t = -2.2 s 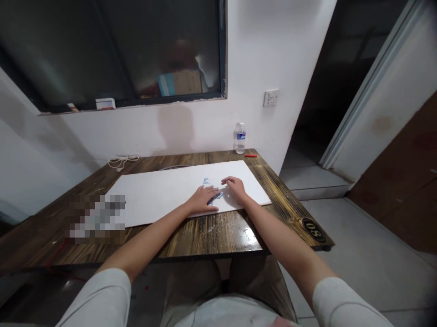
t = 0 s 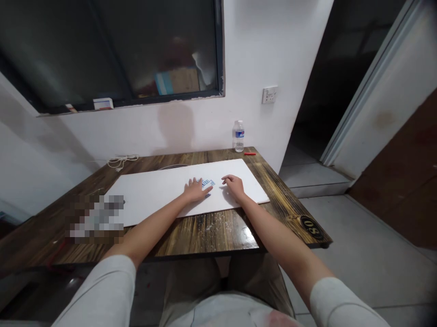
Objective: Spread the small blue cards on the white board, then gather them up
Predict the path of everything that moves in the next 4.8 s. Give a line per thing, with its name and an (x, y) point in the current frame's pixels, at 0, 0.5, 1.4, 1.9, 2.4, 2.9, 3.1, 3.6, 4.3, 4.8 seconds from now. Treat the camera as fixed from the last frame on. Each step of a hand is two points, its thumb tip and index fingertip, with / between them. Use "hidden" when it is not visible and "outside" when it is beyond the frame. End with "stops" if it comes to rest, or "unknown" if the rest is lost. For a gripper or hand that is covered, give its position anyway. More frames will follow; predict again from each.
pile of small blue cards: (205, 185) (205, 195) (206, 189) (203, 185) (205, 186) (207, 186) (205, 187) (216, 185) (212, 188) (214, 189)
left hand: (212, 187)/(203, 178) (213, 213)/(215, 200) (219, 199)/(221, 190) (194, 203)/(199, 193) (216, 176)/(216, 174) (200, 199)/(203, 197) (195, 190)/(197, 185) (220, 190)/(219, 184) (207, 186)/(204, 183) (213, 196)/(212, 196)

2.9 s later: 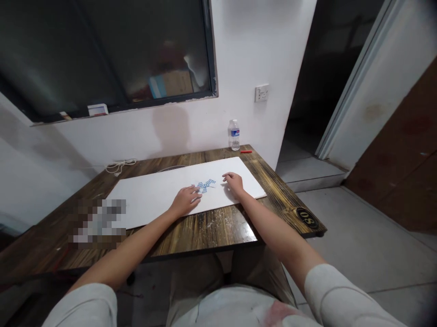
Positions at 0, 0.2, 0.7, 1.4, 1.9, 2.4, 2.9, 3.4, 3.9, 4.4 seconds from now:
pile of small blue cards: (206, 186) (204, 187) (215, 185) (211, 188) stops
left hand: (200, 199)/(202, 197) (194, 190)/(196, 185) (219, 189)/(217, 183) (206, 186)/(203, 183) (212, 195)/(212, 195) (206, 193)/(207, 193) (208, 192)/(206, 184) (209, 195)/(211, 189) (205, 190)/(207, 187) (209, 197)/(209, 186)
right hand: (228, 178)/(222, 177) (228, 179)/(222, 177) (225, 181)/(219, 180) (221, 182)/(217, 179) (221, 184)/(217, 182) (217, 194)/(213, 192) (218, 191)/(216, 185) (217, 191)/(214, 187) (219, 188)/(213, 185) (216, 191)/(213, 190)

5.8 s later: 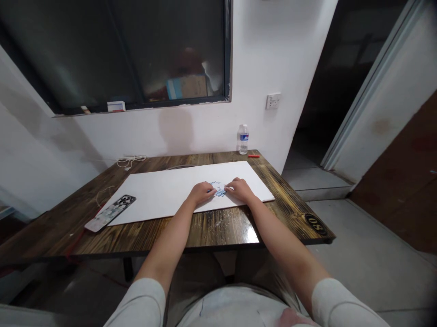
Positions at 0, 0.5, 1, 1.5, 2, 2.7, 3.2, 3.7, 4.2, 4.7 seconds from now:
pile of small blue cards: (219, 189) (218, 189) (218, 188) (216, 188) (215, 189) (216, 187) (219, 186) (213, 189) (216, 187) (207, 189)
left hand: (216, 191)/(215, 194) (218, 196)/(218, 187) (216, 195)/(216, 190) (210, 198)/(212, 192) (216, 181)/(211, 177) (210, 206)/(210, 194) (222, 184)/(218, 179) (215, 201)/(217, 197) (217, 184)/(215, 183) (219, 203)/(221, 196)

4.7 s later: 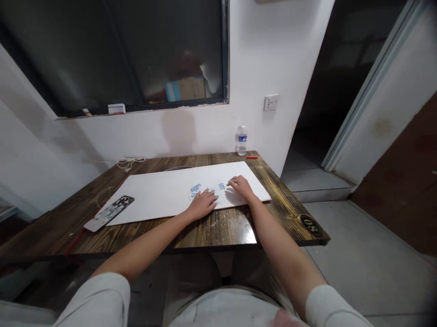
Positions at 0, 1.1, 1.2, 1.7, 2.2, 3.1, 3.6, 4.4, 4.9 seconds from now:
pile of small blue cards: (204, 191) (218, 186) (214, 187) (217, 185) (222, 189) (220, 183) (213, 189) (217, 188) (214, 187)
left hand: (216, 204)/(218, 198) (216, 197)/(219, 197) (209, 201)/(212, 200) (218, 183)/(211, 177) (226, 197)/(227, 191) (224, 194)/(223, 184) (196, 191)/(200, 190) (218, 192)/(216, 184) (213, 205)/(216, 194)
right hand: (229, 182)/(226, 187) (233, 177)/(231, 184) (233, 177)/(230, 184) (227, 186)/(225, 190) (238, 178)/(232, 182) (233, 181)/(229, 182) (228, 187)/(225, 185) (225, 187)/(223, 188) (223, 193)/(219, 191)

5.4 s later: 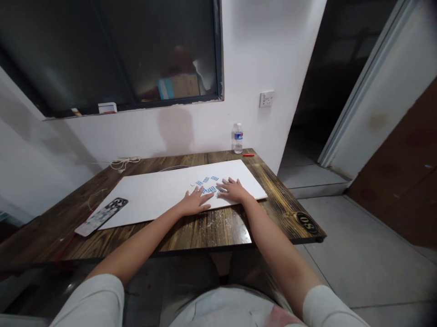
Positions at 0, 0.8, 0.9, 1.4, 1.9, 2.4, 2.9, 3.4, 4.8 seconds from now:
left hand: (212, 207)/(212, 193) (217, 199)/(218, 189) (218, 199)/(218, 188) (211, 202)/(214, 194) (204, 214)/(208, 199) (206, 196)/(207, 190) (197, 201)/(198, 191) (203, 190)/(203, 184) (189, 211)/(194, 209)
right hand: (217, 195)/(216, 185) (221, 191)/(221, 185) (221, 191)/(221, 185) (217, 193)/(215, 190) (216, 196)/(214, 188) (213, 198)/(211, 192) (212, 200)/(209, 197) (214, 189)/(212, 183) (202, 211)/(197, 207)

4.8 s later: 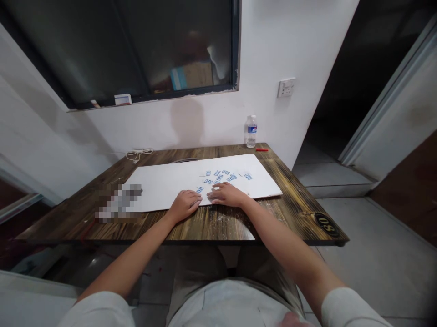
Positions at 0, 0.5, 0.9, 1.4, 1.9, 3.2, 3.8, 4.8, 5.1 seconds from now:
left hand: (199, 202)/(204, 201) (201, 203)/(204, 202) (198, 200)/(201, 200) (197, 198)/(199, 190) (198, 198)/(200, 191) (202, 191)/(205, 187) (199, 188)/(205, 183) (210, 177)/(212, 173) (218, 174)/(221, 173)
right hand: (212, 204)/(207, 199) (211, 205)/(208, 198) (210, 208)/(203, 199) (210, 204)/(209, 202) (216, 192)/(216, 191) (221, 192)/(219, 186) (220, 191)/(219, 186) (221, 191)/(218, 186) (236, 175)/(233, 170)

